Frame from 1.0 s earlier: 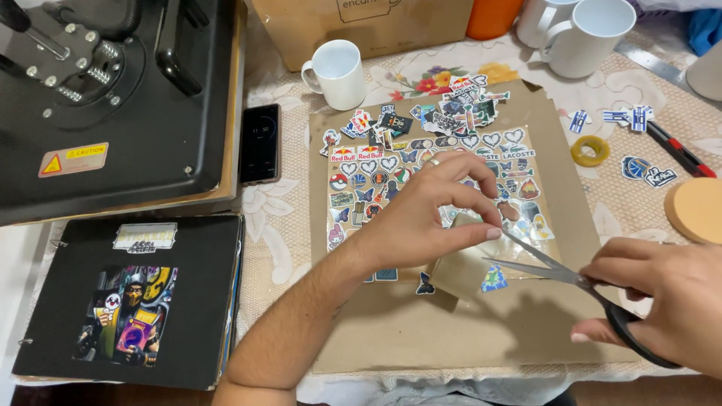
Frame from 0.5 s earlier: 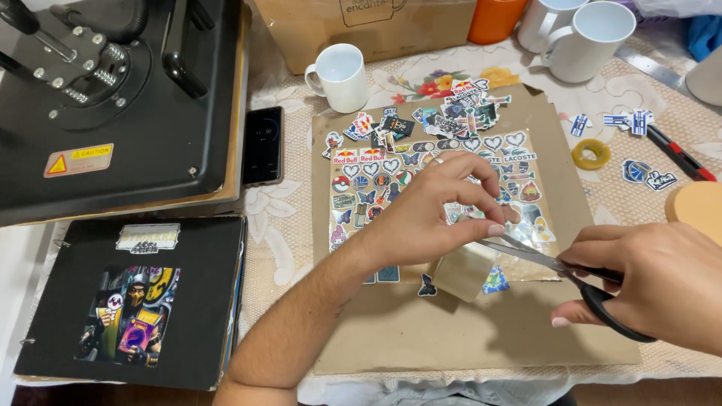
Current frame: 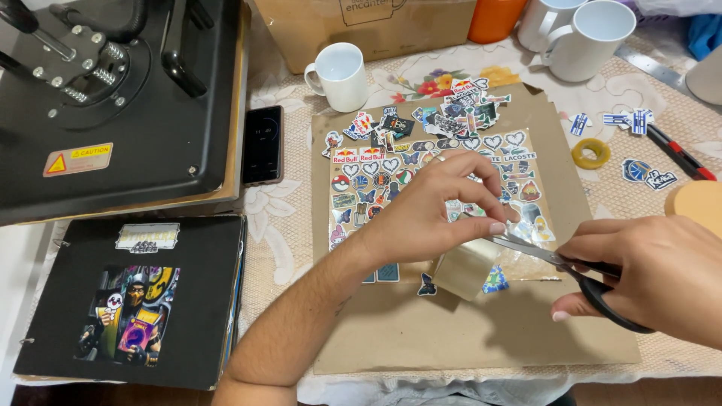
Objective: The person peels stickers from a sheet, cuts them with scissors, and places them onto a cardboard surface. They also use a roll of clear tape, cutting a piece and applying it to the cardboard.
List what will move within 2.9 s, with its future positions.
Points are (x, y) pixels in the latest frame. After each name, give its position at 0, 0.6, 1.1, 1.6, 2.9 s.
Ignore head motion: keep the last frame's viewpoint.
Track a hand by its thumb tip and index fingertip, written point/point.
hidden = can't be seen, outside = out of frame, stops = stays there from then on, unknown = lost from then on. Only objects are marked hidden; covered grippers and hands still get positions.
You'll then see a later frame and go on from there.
small piece of clear tape: (504, 230) (424, 80) (388, 14) hidden hidden
white mug: (342, 77) (342, 77) (342, 77) (352, 57) (354, 64)
left hand: (505, 226)/(506, 225) (442, 105)/(441, 39) (374, 72)/(384, 26) (339, 81)/(330, 78) (346, 69)/(341, 80)
right hand: (550, 310)/(572, 273) (559, 300)/(573, 264) (558, 296)/(572, 263) (549, 290)/(562, 255) (550, 290)/(566, 263)

